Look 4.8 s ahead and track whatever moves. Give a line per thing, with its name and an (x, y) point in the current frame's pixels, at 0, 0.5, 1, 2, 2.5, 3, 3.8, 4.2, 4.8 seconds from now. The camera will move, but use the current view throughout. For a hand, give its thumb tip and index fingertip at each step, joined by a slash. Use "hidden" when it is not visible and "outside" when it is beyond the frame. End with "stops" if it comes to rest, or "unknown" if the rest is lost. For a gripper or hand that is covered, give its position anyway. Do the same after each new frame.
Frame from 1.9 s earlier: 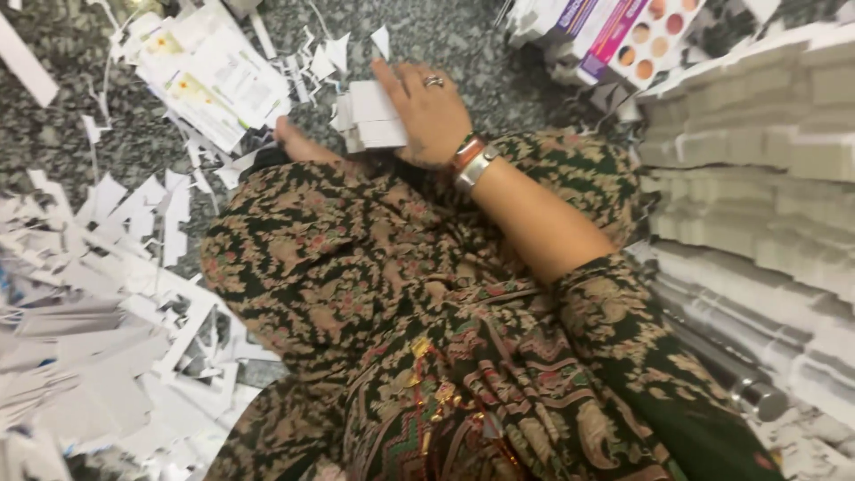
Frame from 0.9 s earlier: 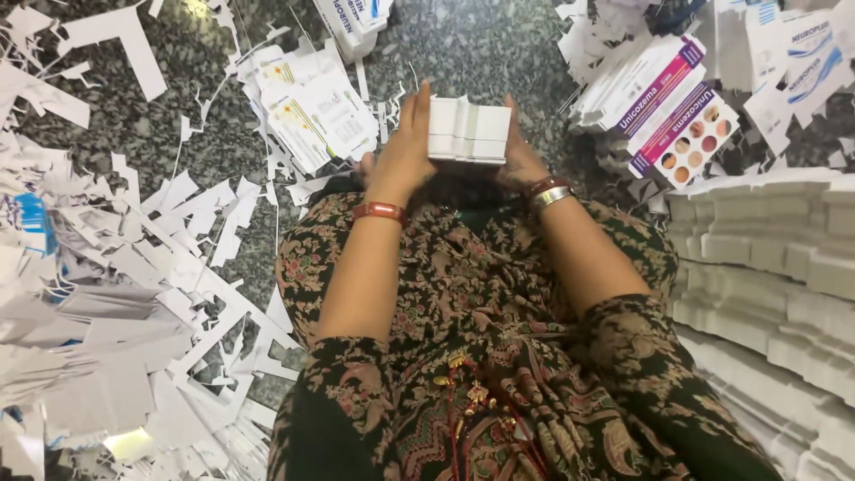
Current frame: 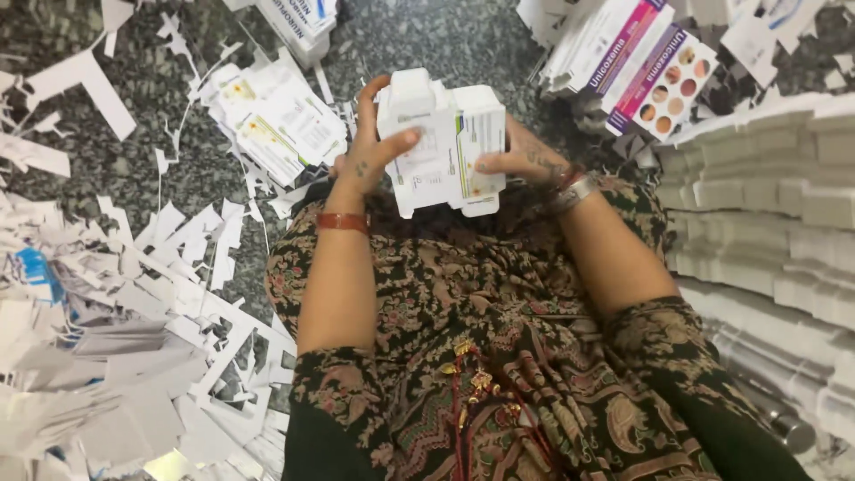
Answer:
stack of white cartons with yellow-green print: (442, 144) (450, 118) (631, 59) outside hidden hidden hidden hidden hidden
left hand: (418, 151)/(389, 88) (415, 107)/(410, 100) (376, 83)/(389, 79) (373, 78)/(378, 75) (378, 86)/(377, 79) (379, 97)/(378, 88) (387, 106)/(383, 98) (391, 113)/(386, 105) (246, 128)/(215, 131)
right hand: (480, 172)/(478, 110) (514, 140)/(490, 135) (690, 124)/(644, 86) outside outside outside outside outside (370, 132)/(365, 99)

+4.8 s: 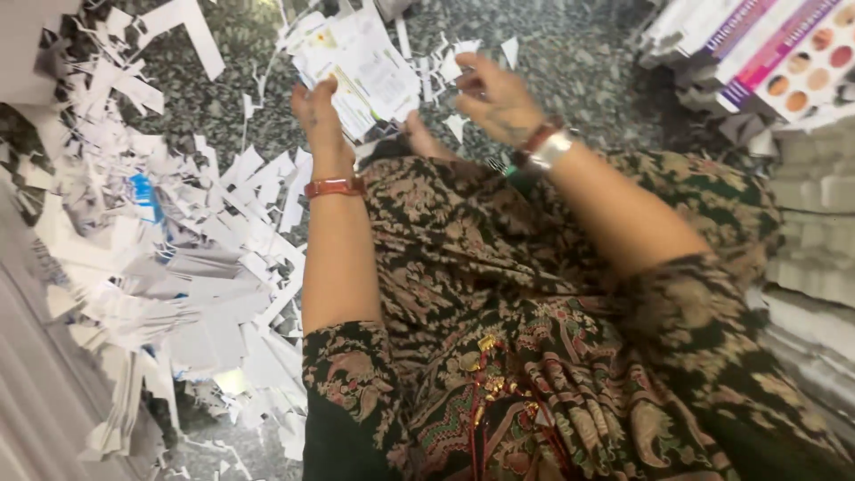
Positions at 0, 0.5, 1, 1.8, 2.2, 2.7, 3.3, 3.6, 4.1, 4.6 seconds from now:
stack of white cartons with yellow-green print: (355, 69) (366, 74) (361, 85) (523, 104) (519, 105) (517, 112) (520, 101) (487, 100) (495, 94) (489, 91)
left hand: (333, 83)/(304, 82) (364, 81)/(331, 82) (351, 97)/(334, 96) (486, 127)/(498, 83) (499, 161)/(486, 78) (483, 136)/(485, 74) (482, 136)/(483, 85) (420, 111)/(379, 45) (356, 72)/(281, 57) (279, 73)/(265, 67)
right hand: (459, 99)/(459, 59) (397, 116)/(418, 50) (399, 117)/(420, 60) (535, 131)/(562, 51) (538, 134)/(565, 42) (543, 129)/(542, 74) (532, 112)/(579, 11) (502, 127)/(503, 71) (506, 129)/(526, 69) (509, 126)/(529, 65)

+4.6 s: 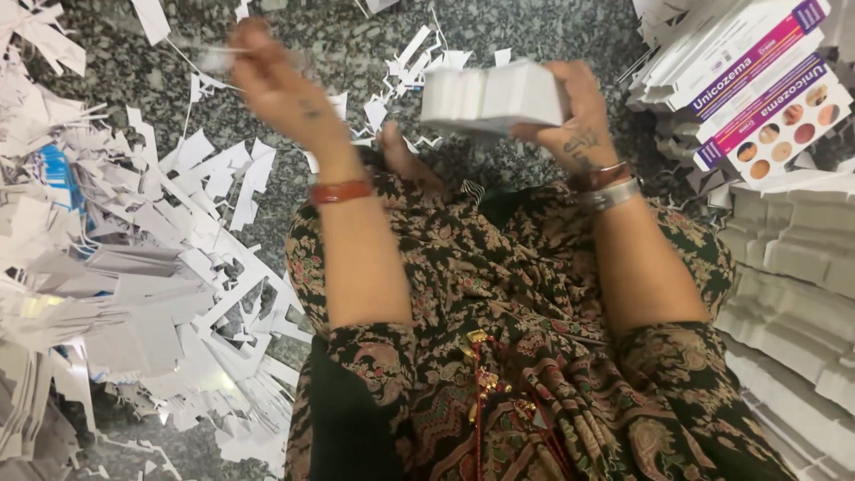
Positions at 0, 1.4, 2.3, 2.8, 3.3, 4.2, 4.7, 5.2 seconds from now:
stack of white cartons with yellow-green print: (492, 98) (497, 121) (505, 110) (493, 114) (499, 112) hidden hidden hidden
left hand: (273, 38)/(251, 28) (476, 96)/(458, 82) (469, 156)/(462, 52) (476, 147)/(457, 99) (467, 115)/(459, 98) outside unknown
right hand: (508, 136)/(535, 78) (531, 158)/(551, 92) (531, 127)/(547, 74) (530, 148)/(540, 101) (549, 126)/(542, 108) (474, 122)/(464, 105) (483, 132)/(473, 115) (481, 127)/(471, 110)

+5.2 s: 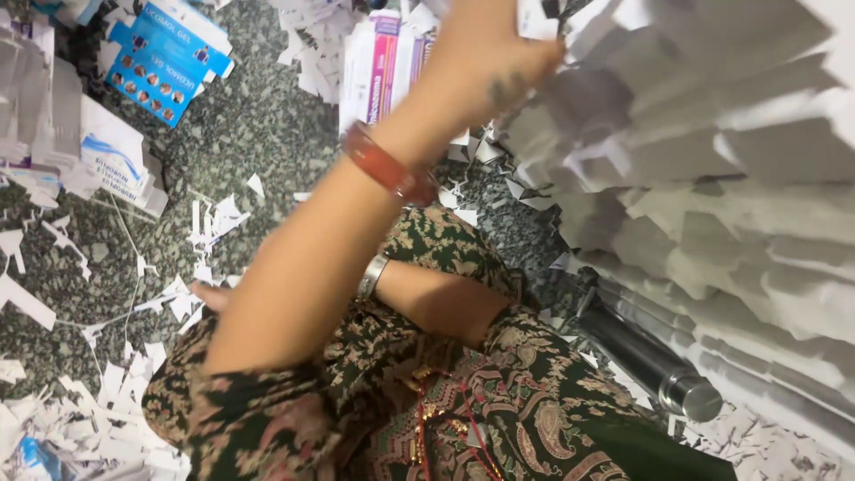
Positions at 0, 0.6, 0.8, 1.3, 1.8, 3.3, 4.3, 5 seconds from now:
stack of white and blue Neuroplus cartons: (118, 163) (118, 163) (118, 163) (118, 163) (118, 163) (118, 163) (161, 206) (166, 238)
left hand: (560, 67)/outside (611, 78)/(607, 9) (602, 68)/(591, 10) (610, 86)/(605, 15) (619, 57)/(606, 23) (221, 283)/(217, 267) (207, 283)/(191, 274) (149, 294)/(126, 291)
right hand: (274, 263)/(266, 253) (264, 278)/(256, 259) (267, 281)/(257, 259) (268, 287)/(258, 266) (273, 288)/(261, 268) (128, 126)/(128, 127) (143, 200)/(166, 199) (163, 250)/(185, 248)

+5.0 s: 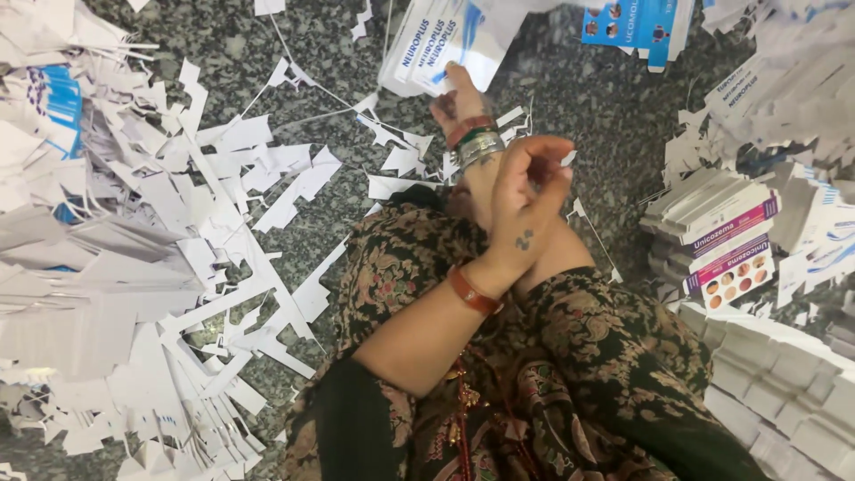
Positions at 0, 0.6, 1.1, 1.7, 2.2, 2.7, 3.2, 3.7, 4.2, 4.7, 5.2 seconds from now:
stack of white and blue Neuroplus cartons: (441, 47) (361, 117) (376, 90) stops
tall pile of purple and white Unicozema cartons: hidden (487, 42) (467, 25) stops
bundle of purple and white Unicozema cartons: hidden hidden hidden (522, 20) (554, 48) (654, 121) (613, 199) (626, 212) (637, 223) (622, 223) (628, 219)
left hand: (568, 172)/(564, 147) (564, 168)/(557, 141) (524, 136)/(500, 102) (515, 112)/(495, 87) (510, 111)/(498, 98) (517, 131)/(491, 102) (553, 220)/(596, 148) (563, 212)/(606, 175) (568, 220)/(608, 176) (566, 209)/(603, 186) (569, 203)/(605, 179)
right hand: (454, 66)/(450, 80) (370, 146)/(365, 149) (505, 177)/(486, 165) (626, 2)/(588, 1) (603, 66)/(584, 46) (699, 152)/(726, 128) (583, 227)/(602, 159) (626, 236)/(663, 201) (628, 239)/(640, 232) (618, 343)/(591, 334) (600, 253)/(604, 246)

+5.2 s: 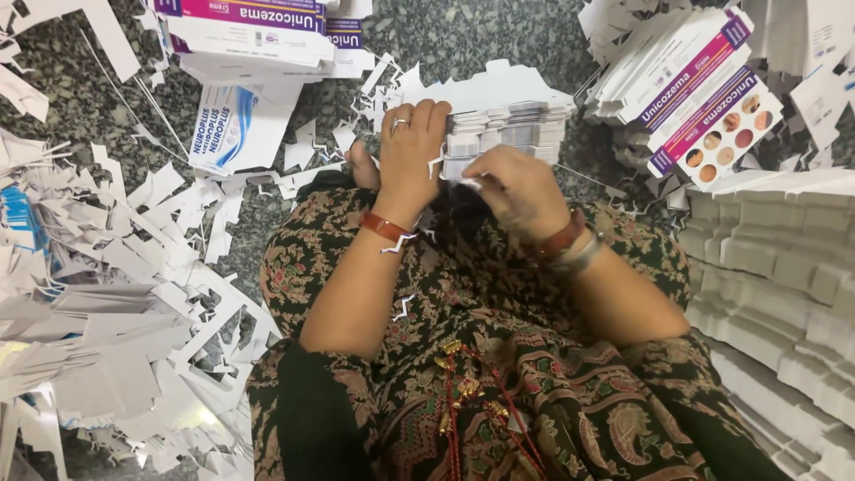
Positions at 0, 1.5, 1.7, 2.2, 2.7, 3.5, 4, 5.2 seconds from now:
bundle of purple and white Unicozema cartons: (497, 136) (482, 120) (479, 118) (483, 126) (478, 111) (468, 110) (537, 77) (471, 142)
left hand: (436, 147)/(446, 109) (465, 164)/(419, 68) (450, 153)/(429, 86) (439, 143)/(437, 99) (433, 149)/(427, 86) (415, 118)/(417, 109) (431, 111)/(357, 51) (458, 172)/(456, 107)
right hand: (470, 181)/(469, 173) (502, 155)/(551, 55) (501, 166)/(553, 50) (474, 160)/(480, 159) (482, 177)/(522, 88) (475, 119)/(472, 81) (556, 103)/(614, 30) (481, 164)/(484, 102)

